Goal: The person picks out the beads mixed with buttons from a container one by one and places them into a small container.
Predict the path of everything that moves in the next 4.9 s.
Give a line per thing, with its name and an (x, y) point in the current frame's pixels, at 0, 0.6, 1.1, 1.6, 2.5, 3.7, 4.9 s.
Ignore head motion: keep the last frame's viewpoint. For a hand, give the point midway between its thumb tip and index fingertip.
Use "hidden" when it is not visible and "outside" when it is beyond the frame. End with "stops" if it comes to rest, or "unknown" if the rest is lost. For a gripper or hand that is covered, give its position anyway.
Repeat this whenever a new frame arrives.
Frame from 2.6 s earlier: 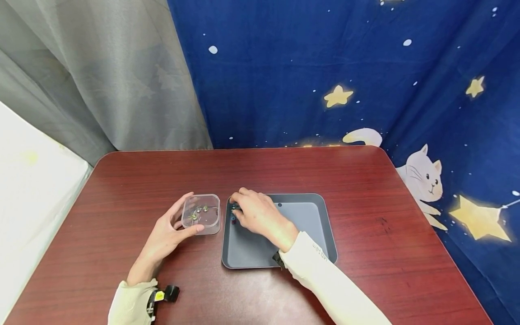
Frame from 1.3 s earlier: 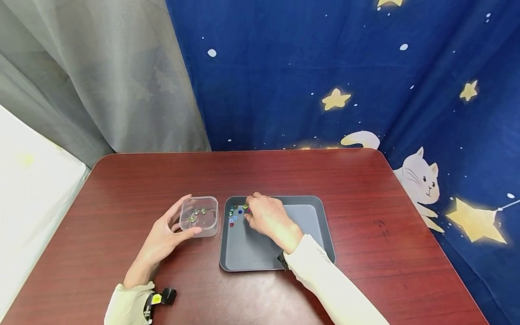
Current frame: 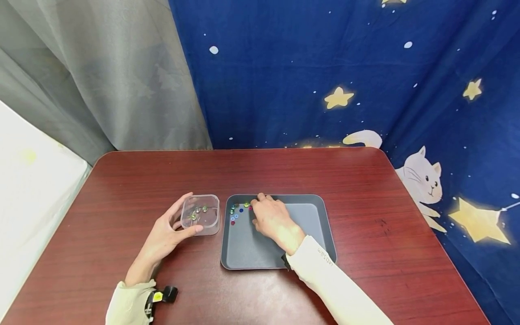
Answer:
right hand: (249, 215) (252, 213) (253, 214) (253, 214) (248, 216) (241, 210) (237, 207)

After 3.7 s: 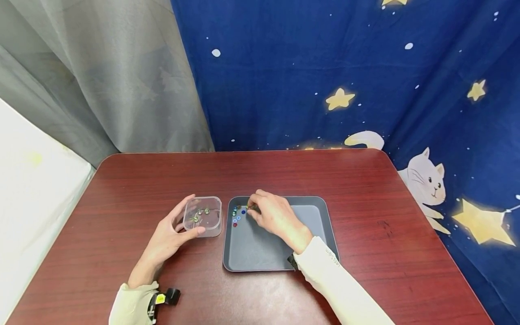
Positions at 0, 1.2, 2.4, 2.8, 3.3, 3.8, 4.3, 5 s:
dark clear glass bead: (248, 209) (242, 206) (235, 202) (231, 204) (229, 206) (228, 207) (224, 210) (219, 214)
right hand: (243, 211) (238, 208) (229, 205) (225, 207) (223, 207) (221, 209) (216, 213) (214, 218)

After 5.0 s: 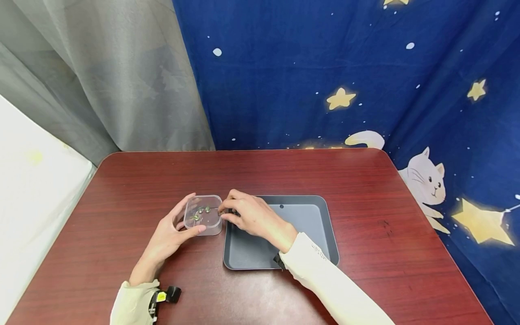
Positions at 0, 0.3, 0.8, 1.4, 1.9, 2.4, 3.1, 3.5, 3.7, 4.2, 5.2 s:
right hand: (215, 216) (212, 217) (210, 218) (212, 218) (216, 214) (226, 208) (233, 206) stops

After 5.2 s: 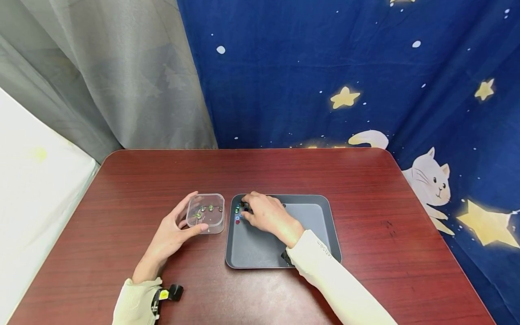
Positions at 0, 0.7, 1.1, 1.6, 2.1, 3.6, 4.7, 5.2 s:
right hand: (236, 208) (235, 211) (238, 209) (244, 211) (245, 209) (255, 212) (249, 211) (245, 206)

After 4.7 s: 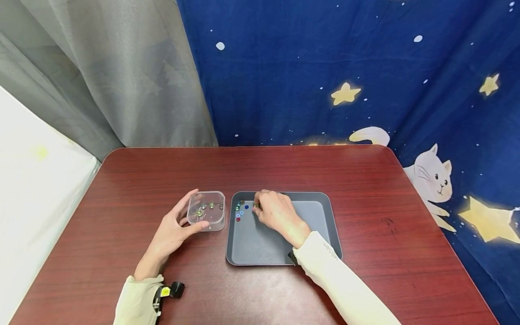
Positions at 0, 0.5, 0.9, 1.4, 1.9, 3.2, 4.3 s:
yellow-green glass bead: (254, 206) (251, 202) (249, 200) (245, 197) (243, 195) (229, 201) (220, 206)
right hand: (250, 209) (245, 204) (243, 201) (239, 199) (236, 198) (222, 203) (215, 208)

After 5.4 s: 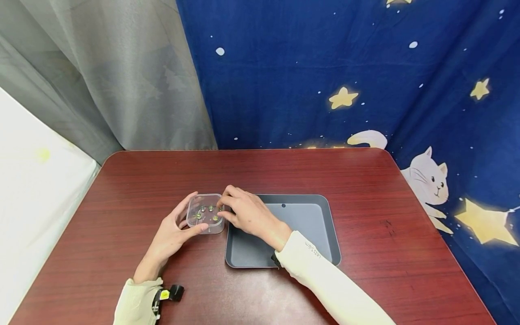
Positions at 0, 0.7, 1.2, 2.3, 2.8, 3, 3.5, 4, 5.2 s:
right hand: (212, 213) (213, 212) (218, 210) (232, 205) (237, 205) (239, 205) (244, 204) (247, 207) (249, 210)

